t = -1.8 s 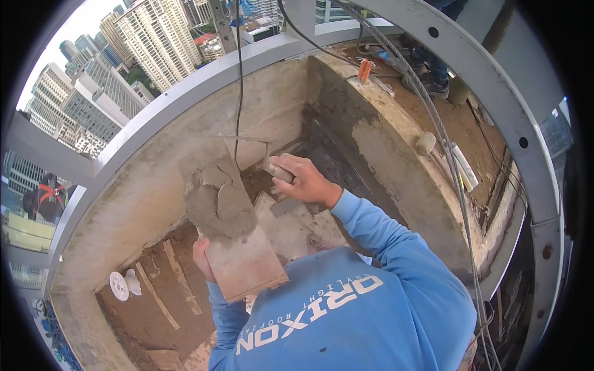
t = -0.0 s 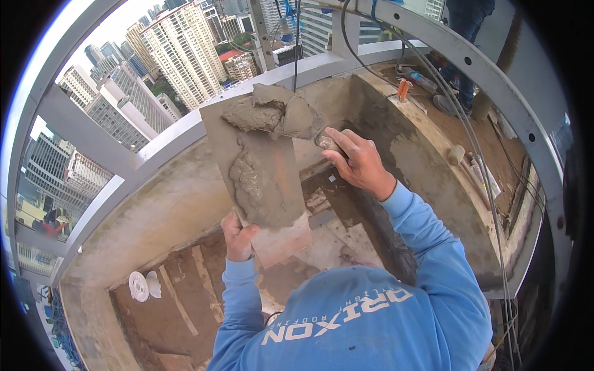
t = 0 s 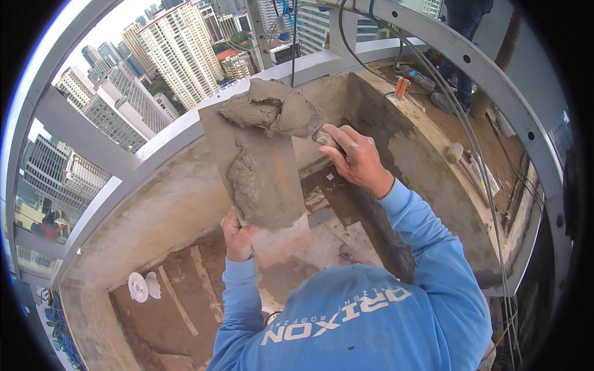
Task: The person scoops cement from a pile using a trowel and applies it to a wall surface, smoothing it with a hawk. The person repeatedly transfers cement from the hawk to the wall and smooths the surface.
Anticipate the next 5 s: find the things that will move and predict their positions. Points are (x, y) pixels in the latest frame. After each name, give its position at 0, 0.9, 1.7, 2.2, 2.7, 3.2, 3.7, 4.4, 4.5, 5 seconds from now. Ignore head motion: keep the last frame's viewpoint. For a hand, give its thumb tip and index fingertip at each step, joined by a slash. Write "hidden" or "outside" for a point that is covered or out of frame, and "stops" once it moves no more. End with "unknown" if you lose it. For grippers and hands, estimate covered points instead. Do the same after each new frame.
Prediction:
rectangular tile used as a hawk: (257, 176) (251, 215) (267, 233) (279, 216) (286, 212) (272, 229) (257, 234) (305, 196) (319, 189) (372, 143)
pointed steel trowel: (293, 114) (397, 189) (403, 162) (420, 162) (401, 181) (403, 163) (415, 151) (432, 166) (433, 169) (395, 144)
left hand: (250, 229)/(251, 202) (236, 231)/(237, 218) (255, 251)/(257, 239) (263, 232)/(264, 223) (273, 228)/(276, 215) (257, 245)/(259, 235) (246, 251)/(245, 239) (290, 207)/(289, 196) (305, 200)/(304, 189) (360, 158)/(363, 143)
right hand: (323, 150)/(327, 128) (400, 206)/(406, 205) (404, 172)/(408, 178) (418, 171)/(418, 182) (400, 193)/(405, 192) (398, 171)/(403, 173) (416, 161)/(414, 165) (432, 177)/(430, 186) (430, 181)/(429, 189) (418, 167)/(417, 161)

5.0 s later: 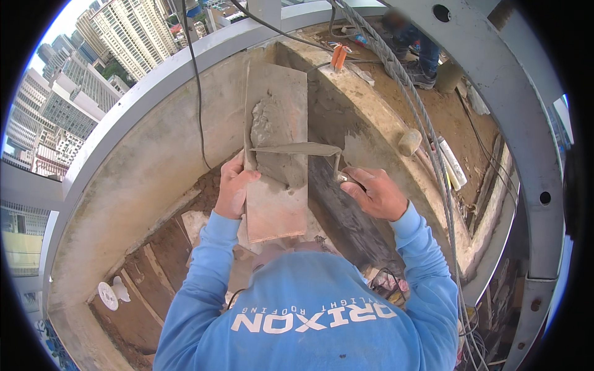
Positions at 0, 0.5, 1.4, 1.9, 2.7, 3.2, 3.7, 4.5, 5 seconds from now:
rectangular tile used as a hawk: (277, 151) (261, 172) (197, 218) (204, 219) (267, 168) (285, 152) (204, 203) (233, 195) (247, 197)
pointed steel trowel: (311, 150) (359, 112) (374, 138) (362, 148) (351, 149) (307, 125) (347, 164) (376, 161) (381, 165)
left hand: (255, 177)/(265, 151) (229, 204)/(242, 174) (173, 242)/(178, 217) (178, 243)/(184, 220) (240, 189)/(247, 158) (259, 198)/(266, 157) (190, 230)/(190, 207) (213, 216)/(217, 194) (226, 213)/(230, 188)
right hand: (344, 186)/(346, 172) (351, 137)/(365, 129) (367, 160)/(376, 158) (360, 164)/(363, 171) (367, 186)/(368, 176) (324, 152)/(329, 134) (351, 187)/(360, 182) (378, 175)/(382, 181) (377, 189)/(381, 192)

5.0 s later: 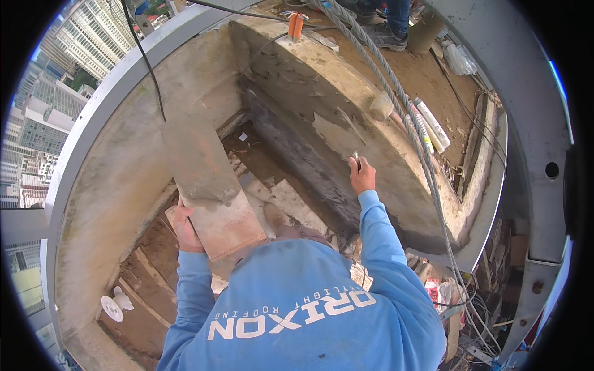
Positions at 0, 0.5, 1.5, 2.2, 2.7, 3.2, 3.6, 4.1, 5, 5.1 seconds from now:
rectangular tile used as a hawk: (210, 187) (206, 209) (203, 206) (202, 184) (185, 207) (178, 212) (225, 213) (200, 273) (232, 253) (240, 235)
pointed steel trowel: (354, 133) (324, 113) (327, 103) (233, 165) (226, 132) (283, 173) (261, 151) (312, 155) (355, 151) (337, 149)
left hand: (190, 209)/(193, 181) (195, 236)/(194, 211) (190, 232)/(189, 207) (177, 216)/(190, 186) (162, 234)/(171, 205) (164, 242)/(158, 207) (218, 262)/(202, 214) (202, 311)/(186, 282) (223, 281)/(213, 254) (227, 261)/(220, 232)
right hand: (352, 158)/(357, 162) (327, 136)/(334, 134) (322, 134)/(331, 132) (280, 159)/(280, 175) (253, 186)/(250, 157) (308, 213)/(306, 193) (291, 184)/(289, 161) (322, 177)/(327, 165) (358, 175)/(361, 176) (347, 182)/(348, 176)

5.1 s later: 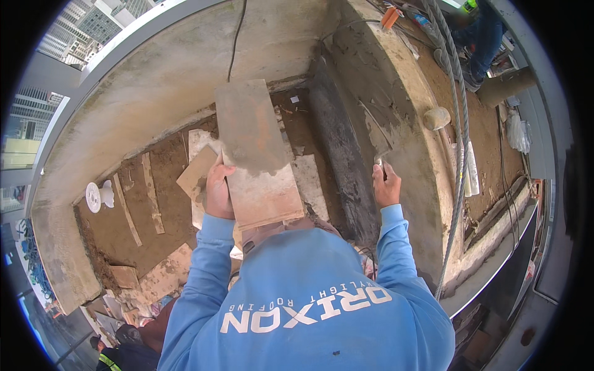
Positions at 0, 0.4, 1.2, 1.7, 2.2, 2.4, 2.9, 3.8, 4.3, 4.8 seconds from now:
rectangular tile used as a hawk: (257, 154) (301, 118) (99, 251) (109, 278) (132, 251) (131, 220) (176, 171) (156, 279) (202, 362) outside
pointed steel trowel: (380, 134) (328, 134) (390, 137) (396, 174) (255, 145) (169, 137) (204, 123) hidden hidden hidden
mallet with wooden handle: (443, 134) (443, 134) (443, 134) (443, 134) (443, 134) (443, 134) (443, 134) (325, 83) (182, 266) (197, 358)
left hand: (231, 170)/(239, 144) (271, 139)/(287, 96) (110, 277)/(105, 258) (116, 300)/(111, 285) (135, 269)/(136, 256) (134, 252)/(131, 222) (167, 204)/(180, 177) (168, 294)/(166, 282) (218, 364)/(211, 360) outside
right hand: (375, 167)/(378, 165) (352, 168)/(352, 153) (387, 160)/(393, 158) (380, 192)/(387, 195) (259, 180)/(263, 181) (184, 165)/(180, 172) (201, 176)/(195, 175) (339, 119)/(343, 120) (180, 250)/(185, 251) (207, 328)/(209, 323)

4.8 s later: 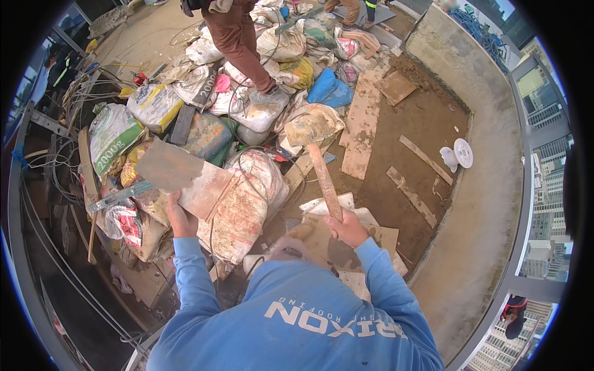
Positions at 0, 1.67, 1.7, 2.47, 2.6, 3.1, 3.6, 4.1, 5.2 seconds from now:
rectangular tile used as a hawk: (184, 178) (159, 237) (160, 236) (171, 198) (172, 199) (185, 231) (202, 234) (196, 230) (180, 175)
mallet with wooden handle: (317, 153) (358, 182) (359, 183) (291, 85) (286, 80) (265, 61) (260, 67) hidden hidden
left hand: (177, 191)/(181, 184) (160, 248)/(160, 237) (160, 250)/(159, 239) (167, 212)/(169, 202) (172, 210)/(173, 201) (187, 245)/(186, 235) (206, 246)/(203, 237) (203, 243)/(199, 233) (177, 189)/(178, 180)
right hand: (328, 220)/(326, 218) (365, 184)/(367, 186) (361, 182)/(364, 183) (295, 92)/(299, 99) (294, 88)/(294, 92) (273, 72)/(274, 76) (272, 76)/(276, 81) outside (306, 105)/(311, 110)

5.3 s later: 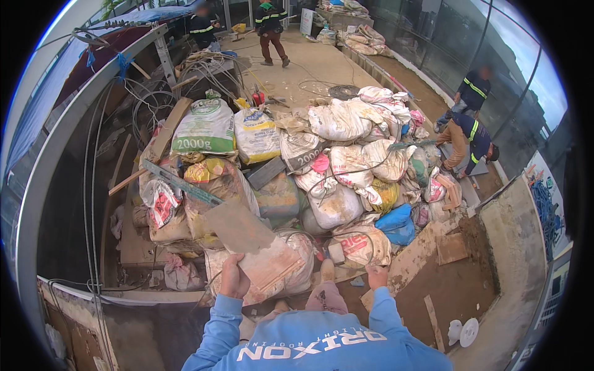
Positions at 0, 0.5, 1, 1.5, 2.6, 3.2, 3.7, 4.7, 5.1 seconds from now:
rectangular tile used as a hawk: (251, 243) (308, 286) (331, 363) (280, 261) (298, 136) (384, 225) (392, 327) (309, 347) (326, 339)
pointed steel trowel: hidden hidden (376, 353) outside outside outside outside (310, 369) (318, 367)
left hand: (241, 254)/(248, 246) (286, 293)/(303, 289) (317, 362)/(327, 362) (269, 278)/(277, 267) (285, 122)/(287, 121) (375, 226)/(378, 224) (389, 325)/(392, 320) (308, 349)/(305, 344) (321, 341)/(320, 336)
right hand: (367, 266)/(369, 270) (304, 296)/(299, 294) (356, 359)/(351, 350) outside outside outside outside (306, 361)/(303, 362) (315, 362)/(312, 363)

